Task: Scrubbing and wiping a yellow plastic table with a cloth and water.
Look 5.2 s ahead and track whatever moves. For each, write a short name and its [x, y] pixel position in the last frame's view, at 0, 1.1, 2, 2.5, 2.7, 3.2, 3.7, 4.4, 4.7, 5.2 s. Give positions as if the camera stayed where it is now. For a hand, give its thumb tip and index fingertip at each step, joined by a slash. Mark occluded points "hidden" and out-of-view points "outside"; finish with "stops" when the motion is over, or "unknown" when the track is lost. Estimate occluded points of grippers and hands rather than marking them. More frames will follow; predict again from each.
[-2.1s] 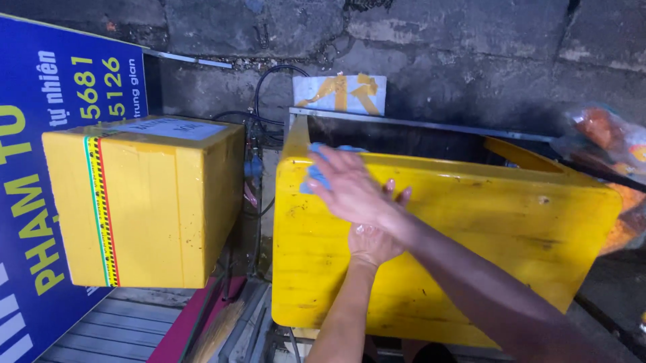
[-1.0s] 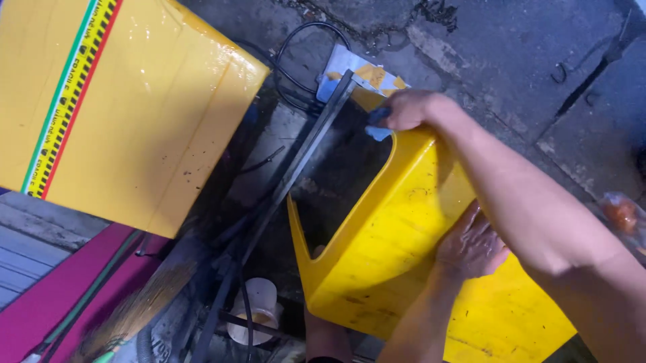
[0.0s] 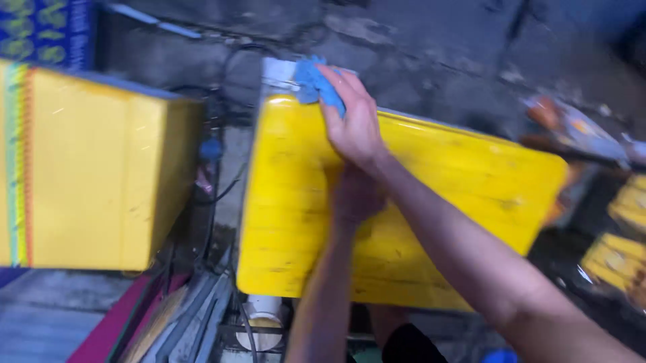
blue cloth: [318, 83] [381, 119] [526, 194] [413, 183] [552, 174] [505, 248] [311, 216] [340, 265] [353, 272] [505, 286]
left hand: [387, 188]/[383, 157] [368, 160]/[354, 135] [371, 158]/[364, 131] [377, 159]/[372, 133] [377, 161]/[371, 133] [343, 173]/[324, 143] [279, 170]/[228, 151] [281, 184]/[226, 144] [274, 177]/[226, 147] [274, 179]/[227, 147]
right hand: [333, 105]/[329, 73] [360, 147]/[380, 112] [486, 192]/[517, 183] [400, 200]/[417, 179] [512, 188]/[539, 172] [509, 253]/[524, 246] [301, 225]/[315, 197] [315, 275]/[335, 255] [347, 286]/[361, 260] [506, 295]/[501, 291]

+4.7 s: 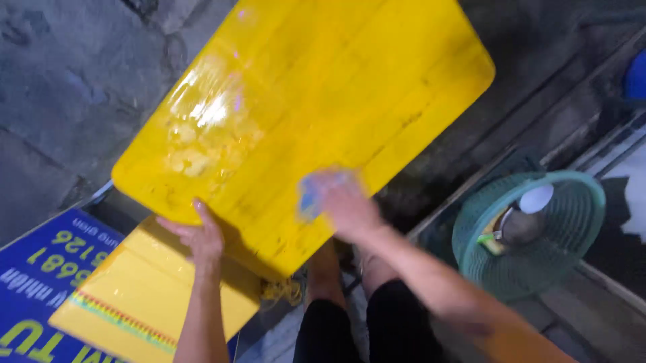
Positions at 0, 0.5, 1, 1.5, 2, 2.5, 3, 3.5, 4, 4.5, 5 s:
blue cloth: [321, 194] [489, 31] [287, 167] [303, 203] [246, 250] [279, 173] [265, 229] [189, 226] [203, 228] [260, 34] [108, 180]
left hand: [202, 201]/[159, 219] [205, 201]/[158, 219] [201, 200]/[159, 218] [198, 201]/[156, 215] [199, 198]/[157, 217] [190, 203]/[160, 219] [179, 205]/[165, 217] [273, 242]/[245, 267] [296, 240]/[243, 270] [292, 241]/[236, 271] [280, 241]/[236, 275]
right hand: [328, 207]/[316, 180] [495, 39]/[494, 39] [287, 199]/[290, 173] [315, 222]/[304, 213] [257, 282]/[244, 275] [278, 189]/[272, 166] [273, 236]/[243, 236] [203, 231]/[163, 222] [222, 224]/[187, 225] [271, 55]/[246, 22] [117, 182]/[88, 177]

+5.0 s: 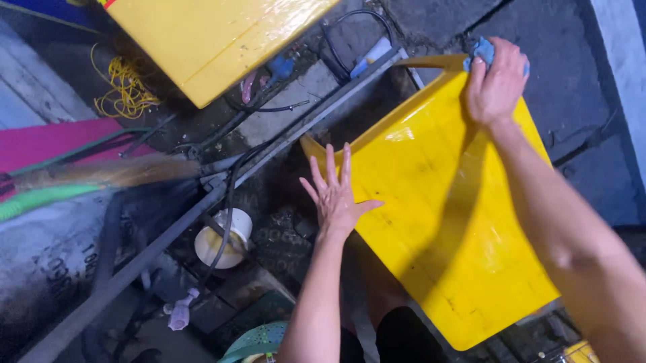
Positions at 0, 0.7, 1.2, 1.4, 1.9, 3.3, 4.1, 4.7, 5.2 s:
blue cloth: [485, 54] [339, 152] [469, 56] [390, 115] [275, 209] outside outside outside outside
left hand: [379, 205]/[342, 148] [375, 199]/[325, 192] [377, 197]/[330, 187] [378, 196]/[330, 185] [359, 205]/[330, 190] outside outside outside outside
right hand: [480, 63]/[497, 39] [328, 162]/[332, 159] [465, 64]/[474, 56] [395, 123]/[399, 116] [274, 200]/[266, 206] outside outside outside outside

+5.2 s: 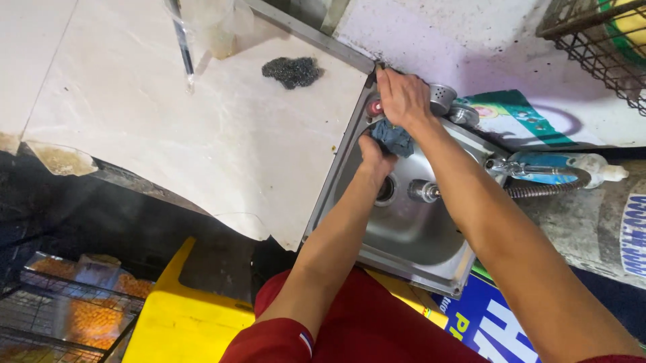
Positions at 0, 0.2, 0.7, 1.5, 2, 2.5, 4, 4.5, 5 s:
blue cloth: [392, 138] [392, 140] [383, 151] [382, 184] [386, 196] [439, 204] hidden hidden hidden
left hand: [373, 129]/[391, 119] [374, 129]/[392, 120] [370, 133]/[389, 134] [375, 162]/[385, 168] [383, 172]/[397, 181] [417, 193]/[426, 198] [408, 176]/[422, 178] [411, 189]/[428, 191] [413, 184]/[430, 187]
right hand: [381, 73]/[385, 85] [383, 74]/[388, 86] [437, 158]/[424, 154] [487, 168]/[526, 144] [496, 165]/[523, 146] [462, 195]/[461, 187] [417, 198]/[432, 186] [419, 191]/[425, 179] [415, 198]/[429, 184]

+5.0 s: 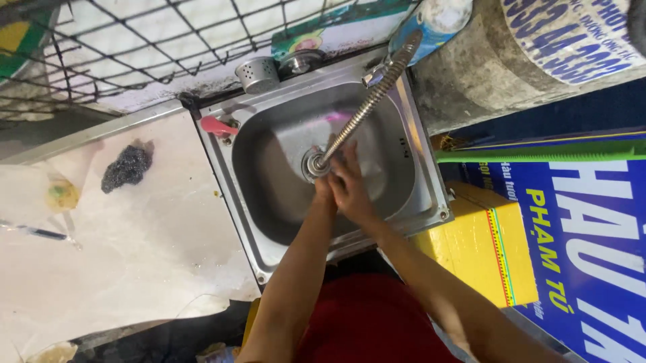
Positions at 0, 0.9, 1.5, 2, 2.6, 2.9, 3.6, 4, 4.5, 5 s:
blue cloth: hidden hidden hidden [356, 172] [346, 140] [332, 151] [303, 172] [312, 170] [293, 161] [312, 177]
chrome tap lever: [373, 76] [373, 76] [373, 76] [373, 76] [373, 76] [373, 76] [366, 77] [377, 64] [357, 69] [357, 69]
left hand: [328, 154]/[347, 142] [329, 152]/[345, 141] [330, 150]/[348, 139] [347, 157]/[362, 152] [310, 177]/[322, 173] [304, 175]/[315, 166] [275, 161]/[299, 153] [294, 157]/[307, 150] [281, 167]/[285, 158] [293, 154]/[302, 152]
right hand: [332, 169]/[334, 146] [331, 163]/[327, 143] [326, 163]/[326, 146] [343, 151]/[341, 142] [347, 116]/[345, 120] [355, 115]/[348, 124] [355, 107]/[377, 65] [344, 95]/[345, 56] [299, 150]/[289, 152] [305, 161]/[294, 158]

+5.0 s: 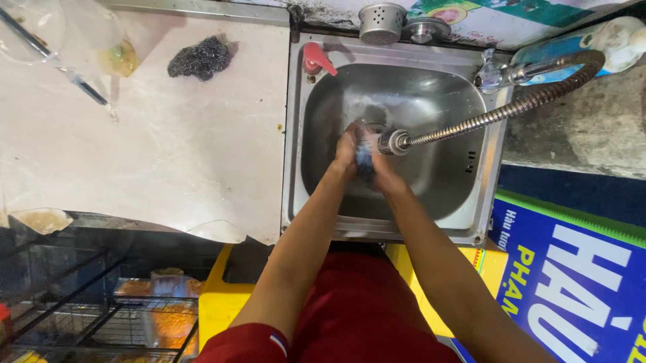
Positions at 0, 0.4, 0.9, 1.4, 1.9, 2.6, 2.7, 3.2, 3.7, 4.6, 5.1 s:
blue cloth: [364, 153] [362, 130] [366, 141] [356, 150] [361, 146] [369, 139] [364, 140] [371, 140] [365, 141] [354, 144] [370, 156]
left hand: [352, 123]/[361, 125] [354, 116]/[370, 115] [359, 131]/[368, 128] [339, 135]/[351, 136] [354, 134]/[372, 124] [343, 118]/[365, 115] [332, 124]/[347, 117] [356, 127]/[371, 123] [352, 119]/[372, 113] [339, 136]/[336, 124] [378, 161]/[373, 151]
right hand: [372, 135]/[360, 128] [361, 128]/[371, 111] [387, 126]/[373, 127] [370, 119]/[364, 117] [359, 130]/[354, 115] [376, 125]/[367, 118] [382, 121]/[363, 120] [379, 119]/[372, 113] [362, 132]/[361, 112] [368, 126]/[350, 122] [387, 133]/[368, 131]

